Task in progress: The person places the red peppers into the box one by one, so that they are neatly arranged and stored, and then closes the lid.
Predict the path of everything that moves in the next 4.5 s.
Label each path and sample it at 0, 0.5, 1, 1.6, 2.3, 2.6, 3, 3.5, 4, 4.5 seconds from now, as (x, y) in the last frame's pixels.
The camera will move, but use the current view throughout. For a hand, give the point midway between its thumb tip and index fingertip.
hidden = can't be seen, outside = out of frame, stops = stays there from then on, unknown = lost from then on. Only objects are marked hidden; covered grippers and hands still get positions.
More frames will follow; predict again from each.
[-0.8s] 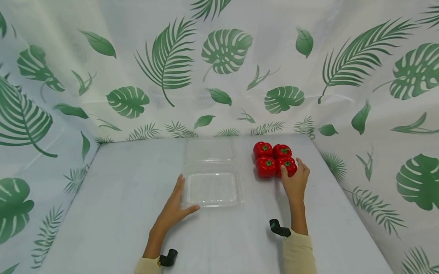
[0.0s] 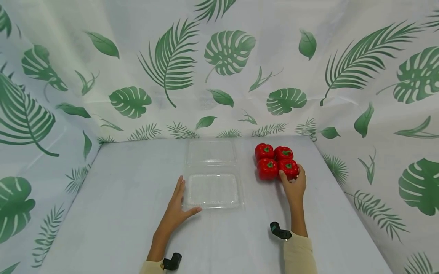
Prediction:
red bell pepper: (289, 169) (293, 171) (300, 171) (299, 166) (271, 165) (259, 164) (238, 167) (218, 174) (206, 179) (202, 178)
right hand: (297, 167) (303, 170) (310, 170) (308, 164) (278, 161) (267, 161) (247, 168) (227, 174) (213, 179) (208, 178)

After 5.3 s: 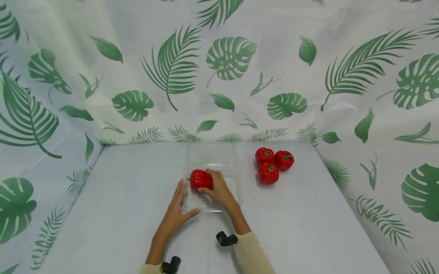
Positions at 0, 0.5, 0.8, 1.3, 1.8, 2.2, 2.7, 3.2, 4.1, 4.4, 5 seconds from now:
right hand: (210, 179) (210, 180) (210, 180) (210, 180) (211, 180) (211, 180) (212, 180) (217, 178) (272, 158) (279, 166) (276, 172)

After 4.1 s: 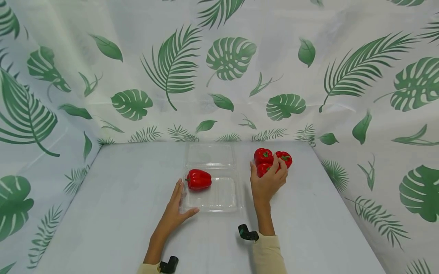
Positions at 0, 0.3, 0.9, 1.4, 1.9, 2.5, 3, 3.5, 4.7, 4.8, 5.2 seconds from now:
red bell pepper: (265, 170) (265, 170) (267, 173) (267, 173) (269, 173) (265, 169) (258, 167) (247, 166) (226, 173) (226, 174) (224, 177)
right hand: (271, 158) (278, 166) (274, 173) (274, 174) (275, 174) (273, 171) (266, 168) (257, 168) (235, 174) (235, 174) (232, 176)

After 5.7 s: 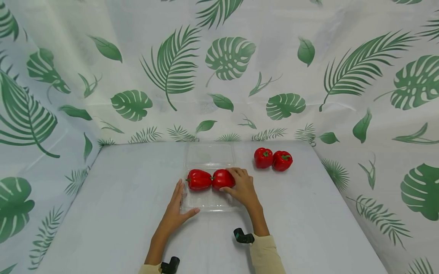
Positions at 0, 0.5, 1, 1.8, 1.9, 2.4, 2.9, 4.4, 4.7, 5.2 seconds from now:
right hand: (230, 178) (230, 178) (231, 178) (231, 179) (231, 179) (231, 178) (232, 176) (293, 167) (295, 164) (294, 160)

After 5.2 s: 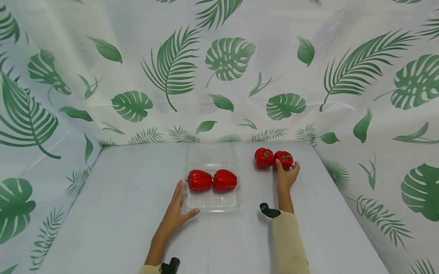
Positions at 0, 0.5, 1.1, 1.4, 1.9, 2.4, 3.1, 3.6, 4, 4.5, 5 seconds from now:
red bell pepper: (283, 161) (285, 162) (289, 166) (288, 168) (278, 171) (257, 175) (230, 179) (219, 184) (209, 191) (203, 193) (199, 195)
right hand: (294, 160) (295, 161) (303, 166) (304, 166) (290, 165) (265, 167) (239, 175) (225, 182) (214, 190) (207, 192) (204, 194)

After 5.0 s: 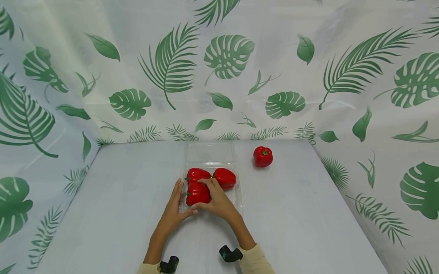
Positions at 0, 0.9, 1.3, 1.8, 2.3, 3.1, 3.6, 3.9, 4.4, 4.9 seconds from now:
right hand: (202, 193) (204, 194) (205, 194) (206, 194) (206, 194) (210, 191) (226, 177) (249, 162) (274, 158) (271, 158)

